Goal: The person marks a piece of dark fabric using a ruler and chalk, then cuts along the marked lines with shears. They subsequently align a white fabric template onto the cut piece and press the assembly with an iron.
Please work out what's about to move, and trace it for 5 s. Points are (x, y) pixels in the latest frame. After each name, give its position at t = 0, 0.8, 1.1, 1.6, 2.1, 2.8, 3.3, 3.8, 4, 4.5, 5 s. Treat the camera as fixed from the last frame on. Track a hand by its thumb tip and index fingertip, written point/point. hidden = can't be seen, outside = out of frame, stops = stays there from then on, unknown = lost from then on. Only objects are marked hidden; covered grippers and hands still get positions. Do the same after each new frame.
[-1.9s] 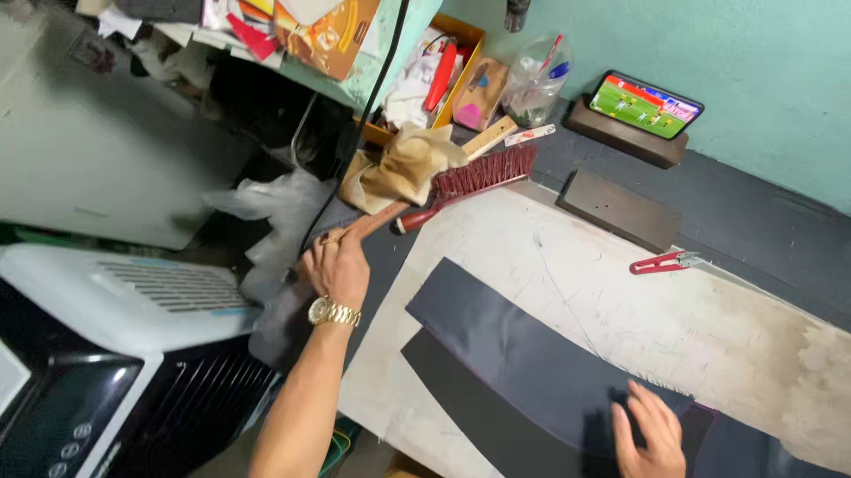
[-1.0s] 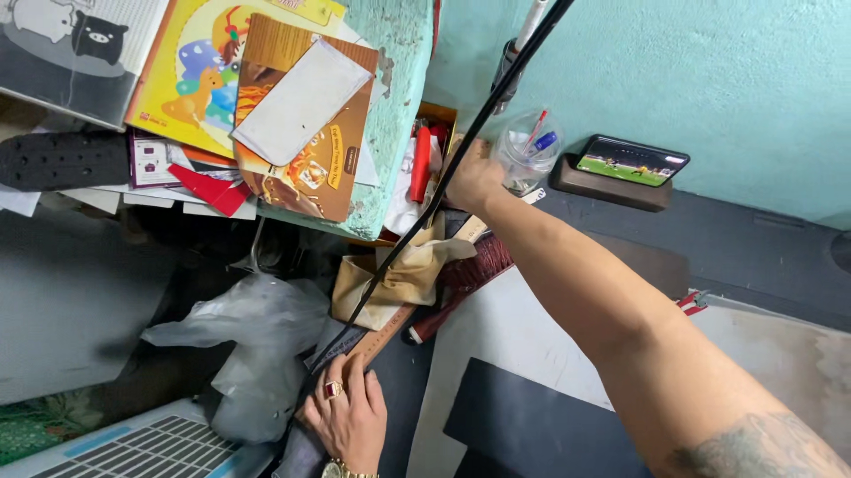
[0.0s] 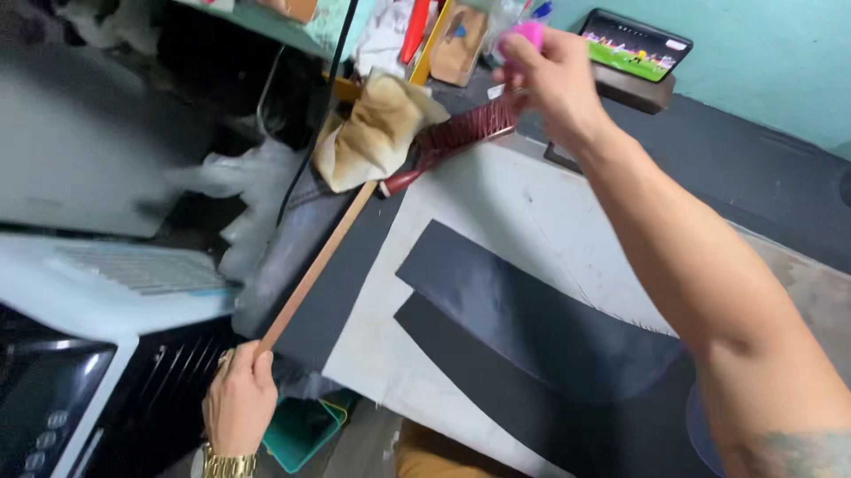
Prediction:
wooden ruler: (326, 252) (346, 452) (467, 312) (430, 311) (442, 365) (526, 371) (563, 321) (556, 318) stops
pink tailor's chalk: (523, 37) (805, 412) outside outside outside (688, 301) (617, 246) (617, 247) (617, 247) (569, 235) (524, 222)
dark fabric piece with navy panels: (592, 385) (592, 385) (592, 385) (604, 403) (596, 419) (621, 452) stops
left hand: (266, 358)/(263, 348) (403, 460)/(400, 469) (449, 389)/(431, 364) (425, 336)/(406, 321) (462, 401)/(453, 387) (533, 379)/(524, 374) (564, 324)/(544, 308) (556, 323)/(539, 308) stops
right hand: (504, 35)/(509, 65) (800, 409)/(781, 405) outside outside outside (686, 300)/(680, 304) (620, 246)/(618, 247) (619, 247)/(617, 249) (621, 246)/(617, 247) (572, 231)/(565, 235) (525, 219)/(527, 226)

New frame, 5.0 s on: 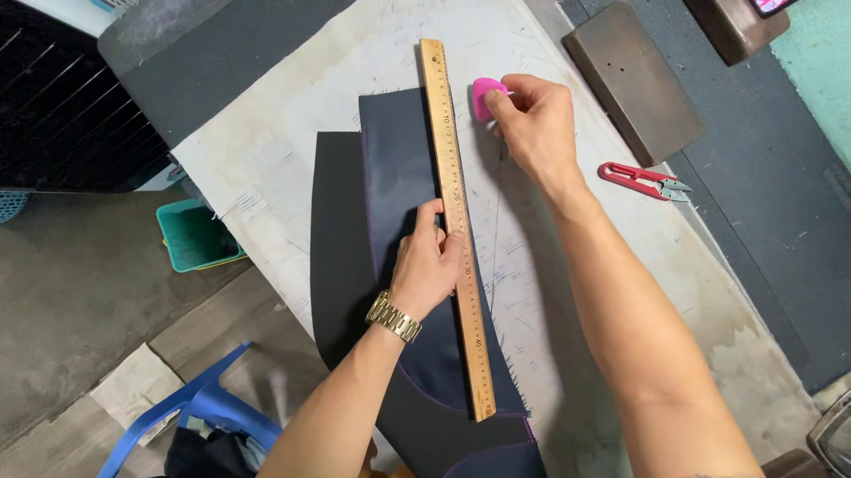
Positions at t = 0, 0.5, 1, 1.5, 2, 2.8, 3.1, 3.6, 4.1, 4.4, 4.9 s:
wooden ruler: (457, 228) (456, 226) (457, 226) (461, 268) (468, 283) (467, 283) (466, 280) (467, 279) (481, 337) stops
pink tailor's chalk: (488, 97) (457, 79) (465, 119) (547, 257) (547, 256) (497, 190) (471, 153) (479, 227) (548, 305) (544, 292) (511, 261)
left hand: (452, 234)/(450, 212) (449, 235)/(448, 210) (454, 235)/(446, 213) (457, 277)/(450, 247) (464, 294)/(456, 267) (465, 292)/(457, 268) (465, 291)/(456, 266) (465, 291)/(456, 267) (478, 350)/(468, 320) stops
right hand: (490, 93)/(488, 105) (463, 76)/(493, 94) (468, 120)/(466, 117) (548, 263)/(555, 255) (550, 262)/(560, 254) (494, 197)/(494, 197) (477, 155)/(481, 143) (481, 232)/(482, 226) (550, 311)/(559, 300) (548, 297)/(557, 287) (515, 266)/(521, 256)

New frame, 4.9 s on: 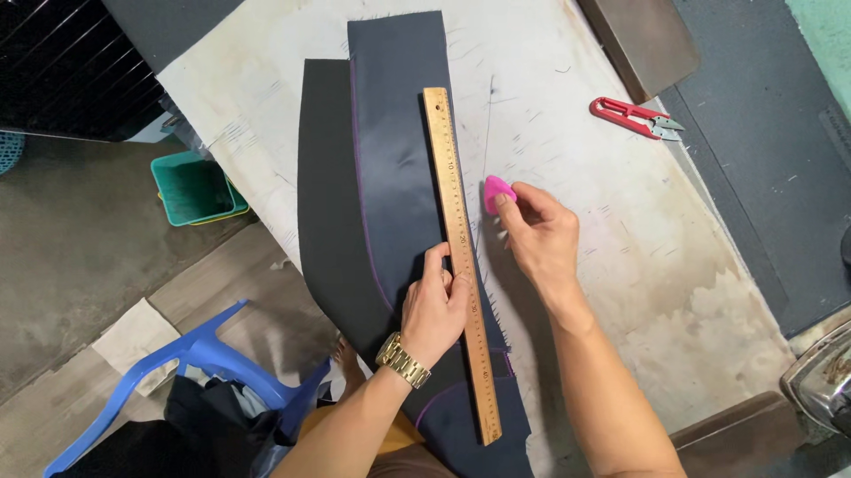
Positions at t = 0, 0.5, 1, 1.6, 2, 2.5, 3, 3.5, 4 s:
wooden ruler: (463, 266) (455, 260) (459, 256) (459, 257) (455, 261) (462, 299) (483, 338) (482, 337) (471, 329)
pink tailor's chalk: (497, 193) (476, 151) (479, 150) (476, 150) (467, 145) (491, 256) (530, 258) (502, 233) (474, 197)
left hand: (460, 278)/(453, 250) (461, 277)/(453, 251) (460, 279)/(452, 250) (459, 279)/(451, 251) (459, 278)/(451, 251) (460, 278)/(452, 252) (466, 308)/(458, 281) stops
right hand: (501, 197)/(507, 188) (479, 157)/(483, 148) (482, 155)/(483, 147) (479, 156)/(483, 146) (471, 148)/(475, 139) (494, 259)/(499, 247) (534, 263)/(542, 252) (503, 235)/(508, 227) (478, 201)/(481, 192)

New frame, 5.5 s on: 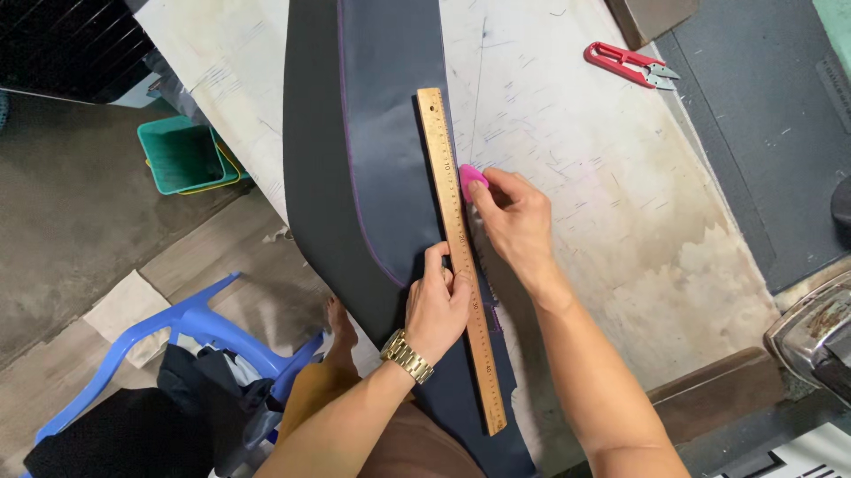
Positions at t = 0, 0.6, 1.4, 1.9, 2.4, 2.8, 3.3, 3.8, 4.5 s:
wooden ruler: (463, 260) (466, 273) (467, 277) (594, 261) (594, 261) (594, 261) (594, 261) (559, 298) (413, 235)
pink tailor's chalk: (472, 181) (516, 265) (475, 214) (568, 301) (579, 299) (579, 309) (573, 331) (609, 358) (602, 350)
dark fabric piece with navy panels: (399, 281) (399, 281) (399, 281) (399, 281) (398, 252) (376, 177) (381, 237) (376, 224) (376, 224)
left hand: (461, 273)/(452, 251) (465, 288)/(455, 267) (467, 293)/(458, 273) (531, 271)/(532, 252) (365, 79)/(350, 24) (335, 23)/outside (437, 363)/(441, 333) (557, 385)/(546, 335) (408, 264)/(410, 273)
right hand: (473, 184)/(478, 174) (520, 271)/(525, 261) (477, 218)/(480, 211) (575, 313)/(579, 313) (581, 308)/(591, 301) (583, 321)/(581, 322) (575, 347)/(575, 334) (618, 369)/(614, 362) (606, 355)/(602, 359)

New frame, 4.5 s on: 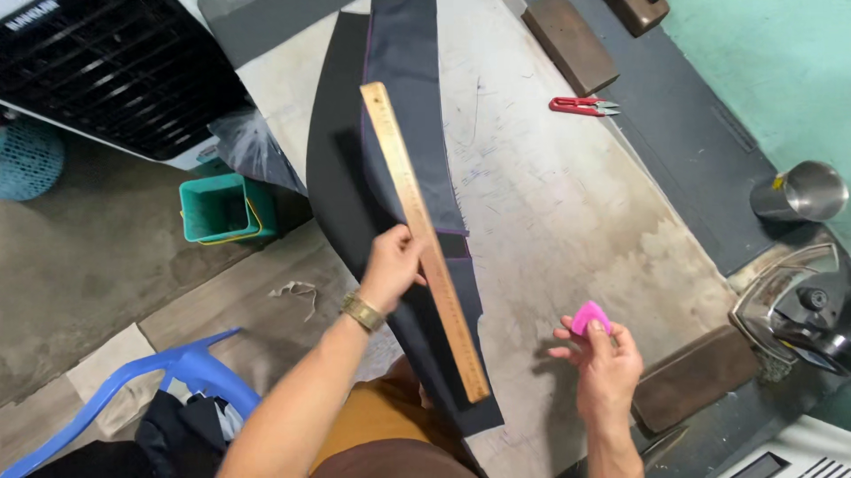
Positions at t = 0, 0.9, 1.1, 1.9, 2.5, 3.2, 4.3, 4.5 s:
wooden ruler: (425, 242) (450, 251) (451, 249) (446, 242) stops
pink tailor's chalk: (590, 319) (485, 214) (474, 210) (463, 178) (457, 170) (472, 169) (457, 173) (456, 172)
left hand: (425, 240)/(427, 248) (448, 238)/(444, 229) (449, 239)/(444, 229) (444, 231)/(440, 221) stops
right hand: (593, 322)/(591, 328) (485, 218)/(491, 208) (475, 212)/(483, 204) (466, 182)/(471, 172) (463, 173)/(466, 164) (472, 171)/(477, 163) (461, 175)/(466, 167) (460, 174)/(462, 169)

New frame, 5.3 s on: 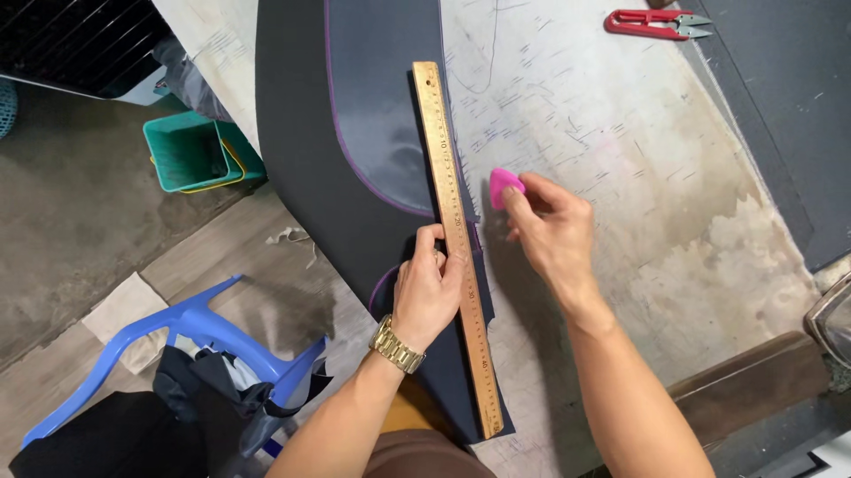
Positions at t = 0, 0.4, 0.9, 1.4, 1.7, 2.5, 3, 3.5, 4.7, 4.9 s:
wooden ruler: (459, 248) (459, 248) (459, 245) (459, 245) (468, 274) (468, 276) (467, 275) (474, 295) (476, 309) (478, 311)
pink tailor's chalk: (505, 187) (476, 159) (465, 151) (471, 201) (522, 239) (486, 197) (468, 183) (521, 271) (527, 303) (523, 294)
left hand: (455, 253)/(448, 237) (455, 253)/(449, 237) (456, 252)/(449, 236) (455, 252)/(446, 236) (464, 282)/(457, 264) (465, 281)/(457, 265) (465, 279)/(454, 265) (472, 304)/(463, 289) (475, 318)/(467, 304) (478, 319)/(470, 305)
right hand: (506, 191)/(515, 176) (478, 161)/(484, 146) (475, 155)/(482, 137) (473, 207)/(471, 208) (525, 244)/(534, 230) (488, 201)/(497, 184) (471, 187)/(472, 175) (527, 275)/(532, 261) (530, 310)/(534, 297) (529, 299)/(532, 286)

